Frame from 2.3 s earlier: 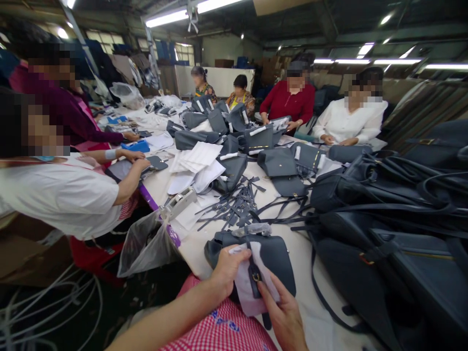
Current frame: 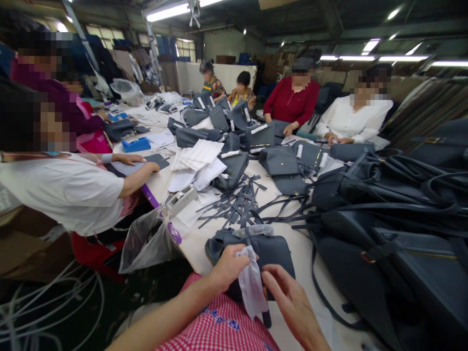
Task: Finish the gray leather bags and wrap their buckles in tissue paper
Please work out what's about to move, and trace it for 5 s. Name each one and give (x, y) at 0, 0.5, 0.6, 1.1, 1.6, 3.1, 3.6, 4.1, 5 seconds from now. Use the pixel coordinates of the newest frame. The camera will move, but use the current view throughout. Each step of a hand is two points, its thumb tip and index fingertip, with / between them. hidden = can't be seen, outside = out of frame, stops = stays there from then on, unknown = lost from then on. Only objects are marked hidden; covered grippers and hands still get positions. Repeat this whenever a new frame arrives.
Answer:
gray leather bag with gold buckle: (251, 261) (252, 261) (252, 262) (249, 260) (252, 262) (256, 249) (261, 257) (253, 256) (244, 259)
white tissue paper sheet: (251, 283) (255, 280) (257, 282) (259, 281) (255, 275) (241, 259) (247, 264) (240, 265) (234, 274)
left hand: (251, 262)/(256, 261) (253, 265)/(255, 265) (256, 259)/(251, 264) (258, 256)/(252, 264) (250, 256)/(245, 257) (242, 243)/(245, 239) (248, 242)/(246, 241) (249, 243)/(245, 246) (238, 251)/(238, 259)
right hand: (260, 280)/(258, 280) (253, 265)/(255, 272) (253, 268)/(254, 271) (275, 269)/(271, 269) (252, 250)/(254, 255) unknown

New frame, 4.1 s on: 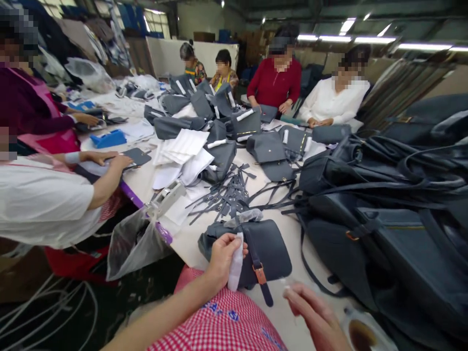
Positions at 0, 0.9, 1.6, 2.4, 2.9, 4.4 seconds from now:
gray leather bag with gold buckle: (249, 252) (240, 257) (243, 258) (244, 260) (244, 261) (246, 263)
white tissue paper sheet: (236, 263) (231, 274) (233, 274) (228, 281) (233, 283) (229, 281)
left hand: (244, 240)/(240, 242) (233, 250)/(234, 257) (235, 256)/(235, 264) (234, 256)/(233, 265) (234, 263)/(228, 255) (233, 260)/(229, 266)

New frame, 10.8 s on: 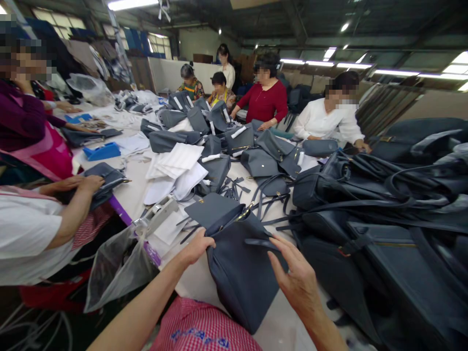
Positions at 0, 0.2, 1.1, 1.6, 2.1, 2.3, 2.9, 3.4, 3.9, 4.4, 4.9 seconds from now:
gray leather bag with gold buckle: (241, 265) (235, 252) (231, 264) (230, 261) (230, 264) (233, 261) (230, 264) (237, 266) stops
left hand: (214, 245)/(217, 238) (211, 238)/(216, 235) (223, 281)/(224, 276) (236, 302)/(232, 309) (190, 234)/(195, 221) (218, 235)/(223, 224) (219, 230)/(225, 226) (263, 287)/(277, 288) (273, 295)/(271, 305) (270, 295)/(268, 306) (274, 303)/(268, 312)
right hand: (273, 252)/(269, 239) (262, 253)/(258, 236) (245, 279)/(235, 274) (243, 280)/(235, 278) (238, 300)/(220, 292) (235, 313)/(217, 307) (300, 296)/(288, 293) (282, 304)/(279, 302) (279, 309)/(279, 318) (279, 312)/(272, 299) (280, 313)/(281, 325)

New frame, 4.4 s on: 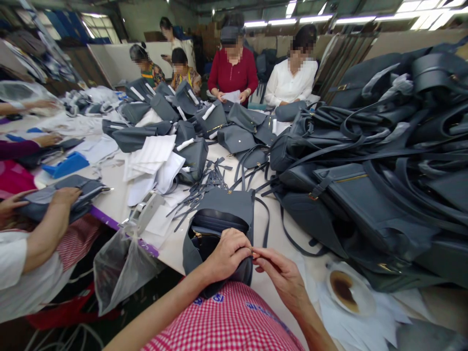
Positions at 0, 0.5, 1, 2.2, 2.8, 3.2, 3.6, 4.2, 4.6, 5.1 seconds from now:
gray leather bag with gold buckle: (221, 234) (219, 237) (218, 237) (217, 238) (215, 241) (215, 241) (217, 230) (217, 248) (216, 250) (219, 245)
left hand: (250, 248)/(250, 257) (253, 253)/(250, 262) (250, 245)/(248, 256) (246, 243)/(243, 253) (246, 248)/(242, 255) (247, 255)/(242, 262) (231, 239)/(235, 238) (205, 255)/(216, 245) (210, 249)/(220, 248) (201, 274)/(200, 286)
right hand: (258, 259)/(253, 252) (259, 259)/(262, 268) (257, 267)/(254, 273) (260, 254)/(254, 248) (263, 238)/(261, 244) (266, 231)/(263, 237) (243, 200)/(243, 196) (258, 241)/(244, 240) (266, 266)/(258, 281) (225, 254)/(225, 250)

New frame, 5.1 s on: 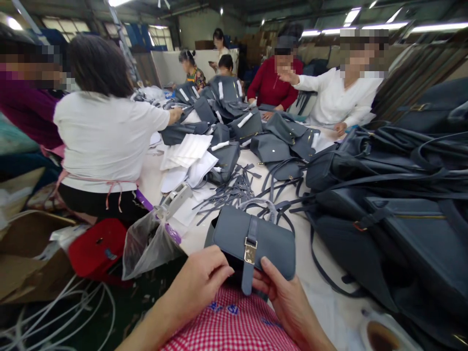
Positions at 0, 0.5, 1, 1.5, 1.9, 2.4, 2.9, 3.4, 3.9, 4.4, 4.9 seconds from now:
left hand: (236, 269)/(233, 280) (245, 264)/(242, 269) (232, 240)/(229, 249) (243, 261)/(241, 268) (233, 244)/(231, 253) (255, 284)/(235, 260) (248, 271)/(232, 260) (255, 281)/(234, 262) (247, 271)/(235, 263) (251, 263)/(237, 265) (237, 256)/(237, 261)
right hand: (260, 257)/(257, 254) (254, 261)/(253, 258) (255, 259)/(252, 257) (253, 261)/(251, 264) (254, 261)/(253, 260) (257, 267)/(255, 260) (256, 266)/(249, 259) (257, 267)/(250, 262) (256, 267)/(249, 261) (255, 269)/(249, 261) (253, 265)/(250, 259)

